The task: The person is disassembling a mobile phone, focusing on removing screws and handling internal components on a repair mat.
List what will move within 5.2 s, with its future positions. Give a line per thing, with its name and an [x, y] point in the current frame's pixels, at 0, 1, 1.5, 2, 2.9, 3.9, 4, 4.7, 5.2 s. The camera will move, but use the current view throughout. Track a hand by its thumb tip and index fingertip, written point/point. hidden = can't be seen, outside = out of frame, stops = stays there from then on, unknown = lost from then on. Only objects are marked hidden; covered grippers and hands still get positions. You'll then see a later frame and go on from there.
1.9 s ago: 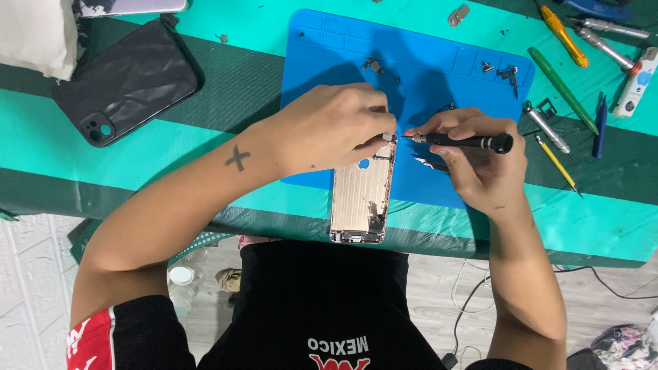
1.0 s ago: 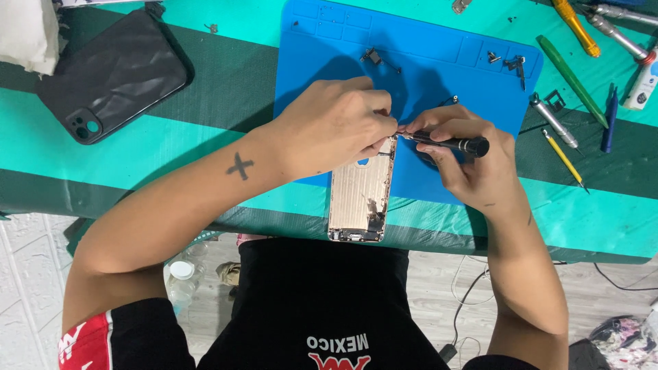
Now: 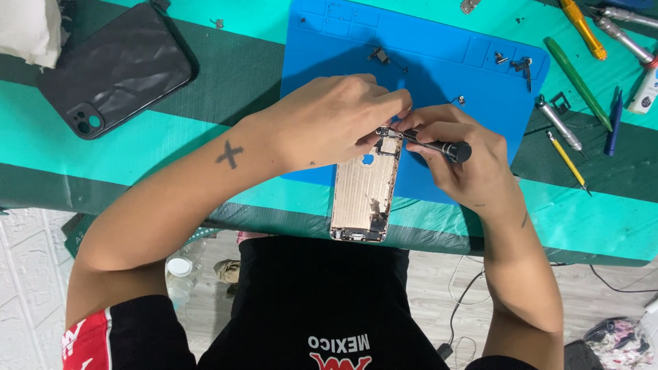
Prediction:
black precision screwdriver: [434, 145] [429, 142] [435, 141] [423, 146] [427, 138] [443, 139] [454, 141] [515, 167] [512, 193]
left hand: [366, 132]/[386, 117] [371, 128]/[366, 129] [372, 129]/[367, 129] [370, 128]/[369, 127] [372, 129]/[368, 127] [383, 139]/[381, 126] [391, 141]/[384, 124] [429, 132]/[432, 134] [424, 148]/[440, 138]
right hand: [418, 149]/[424, 136] [412, 149]/[420, 130] [416, 149]/[426, 132] [410, 149]/[415, 132] [411, 145]/[422, 130] [431, 143]/[443, 129] [436, 144]/[456, 134] [497, 163]/[538, 163] [494, 191]/[544, 199]

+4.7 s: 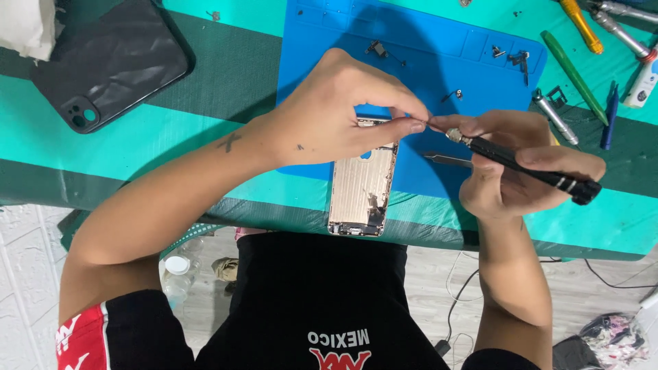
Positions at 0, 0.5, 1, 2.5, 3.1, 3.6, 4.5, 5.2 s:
black precision screwdriver: [509, 158] [507, 184] [512, 182] [499, 208] [506, 209] [506, 204] [527, 218] [494, 262]
opened gold phone housing: [363, 178] [363, 178] [363, 178] [363, 178] [363, 178] [363, 178] [365, 181] [388, 227]
left hand: [424, 125]/[428, 127] [419, 141]/[435, 131] [425, 140]/[439, 131] [419, 165]/[441, 153] [423, 161]/[449, 156] [429, 175]/[452, 150] [367, 146]/[353, 114] [379, 194]/[401, 183]
right hand: [492, 155]/[532, 154] [489, 183]/[538, 191] [490, 178]/[537, 185] [465, 218]/[524, 213] [470, 214]/[535, 216] [472, 213]/[530, 209] [504, 218]/[562, 218] [477, 254]/[521, 263]

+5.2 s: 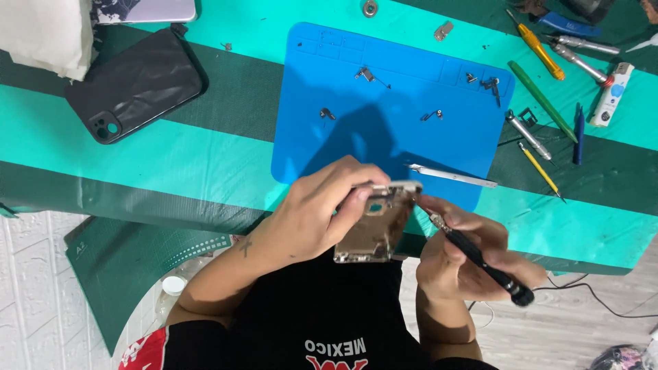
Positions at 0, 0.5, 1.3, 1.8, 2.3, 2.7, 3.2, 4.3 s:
black precision screwdriver: [472, 254] [479, 302] [483, 301] [465, 312] [460, 311] [456, 302] [454, 302] [443, 296]
opened gold phone housing: [374, 221] [375, 254] [370, 254] [367, 255] [361, 257] [359, 255] [364, 251] [357, 252]
left hand: [366, 191]/[386, 183] [363, 235]/[383, 213] [349, 241]/[379, 211] [344, 224]/[382, 211] [379, 233]/[383, 226] [377, 228]/[384, 228] [364, 227]/[382, 200] [376, 223]/[377, 211]
right hand: [456, 247]/[496, 254] [463, 289]/[505, 304] [467, 294]/[508, 302] [452, 304]/[488, 307] [449, 299]/[481, 304] [444, 298]/[481, 303] [441, 299]/[479, 304] [430, 287]/[464, 298]

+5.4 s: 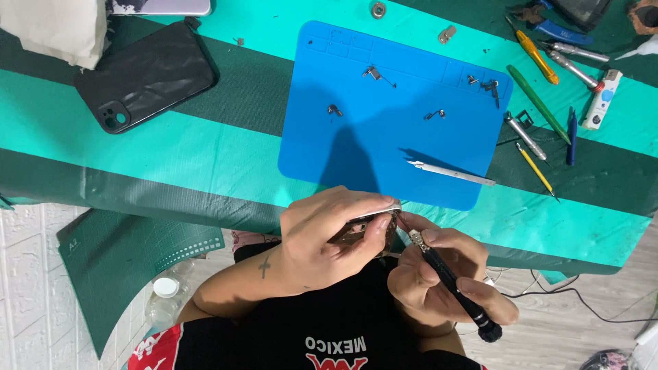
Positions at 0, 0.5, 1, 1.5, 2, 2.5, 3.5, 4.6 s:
black precision screwdriver: [448, 276] [446, 274] [443, 229] [423, 206] [417, 178] [413, 158] [420, 147] [419, 150]
opened gold phone housing: [364, 232] [366, 230] [363, 212] [358, 201] stops
left hand: [387, 214]/[389, 202] [386, 208]/[387, 194] [380, 180]/[382, 166] [374, 166]/[378, 154] [373, 155]/[376, 145] [372, 147]/[374, 137] stops
right hand: [437, 260]/[467, 282] [416, 257]/[474, 281] [440, 239]/[496, 263] [418, 224]/[461, 230] [430, 197]/[467, 187] [415, 163]/[433, 149] [417, 142]/[456, 115] [409, 148]/[444, 121]

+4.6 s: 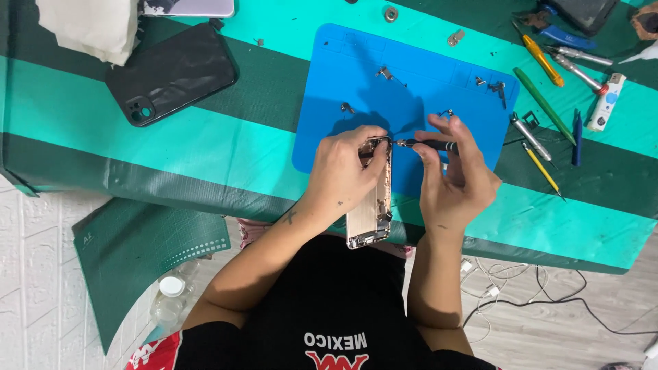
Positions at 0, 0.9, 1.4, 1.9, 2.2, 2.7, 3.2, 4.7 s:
black precision screwdriver: [429, 145] [511, 158] [582, 110] [540, 64] [533, 67] [520, 68] [516, 69] [536, 97]
left hand: [381, 142]/[386, 131] [370, 100]/[369, 89] [354, 18]/[347, 35] [340, 25]/[332, 45] [322, 27]/[324, 52] [324, 15]/[324, 29] [349, 35]/[340, 51] [430, 80]/[432, 90]
right hand: [419, 144]/[454, 117] [500, 151]/[561, 135] [578, 94]/[641, 70] [530, 47]/[585, 14] [520, 54]/[570, 21] [504, 54]/[545, 27] [500, 55]/[540, 30] [500, 92]/[566, 91]

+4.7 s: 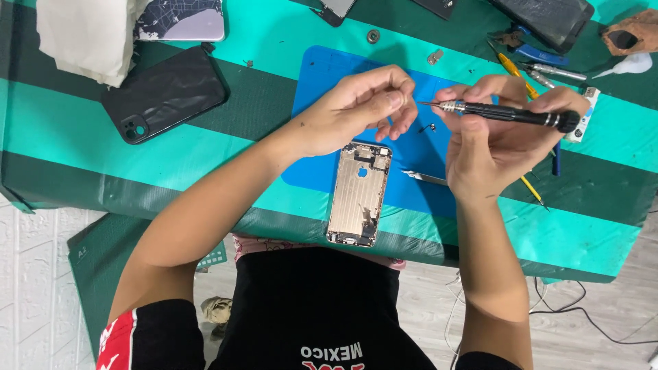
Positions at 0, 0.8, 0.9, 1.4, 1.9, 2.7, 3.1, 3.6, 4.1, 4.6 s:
black precision screwdriver: [502, 113] [485, 125] [485, 128] [473, 148] [466, 155] [484, 154] [484, 156] [472, 166] [492, 143] [480, 141]
left hand: [403, 98]/[407, 107] [407, 102]/[416, 111] [407, 102]/[416, 111] [410, 97]/[416, 103] [412, 101]/[420, 109] [413, 109]/[427, 110] [411, 111]/[426, 111] [407, 117]/[423, 115] [345, 49]/[341, 54] [333, 46]/[330, 51]
right hand: [469, 108]/[528, 108] [462, 127]/[513, 122] [460, 129]/[510, 123] [449, 136]/[499, 153] [449, 144]/[493, 166] [459, 145]/[513, 158] [457, 149]/[512, 163] [453, 149]/[505, 175] [467, 137]/[521, 149] [457, 134]/[507, 146]

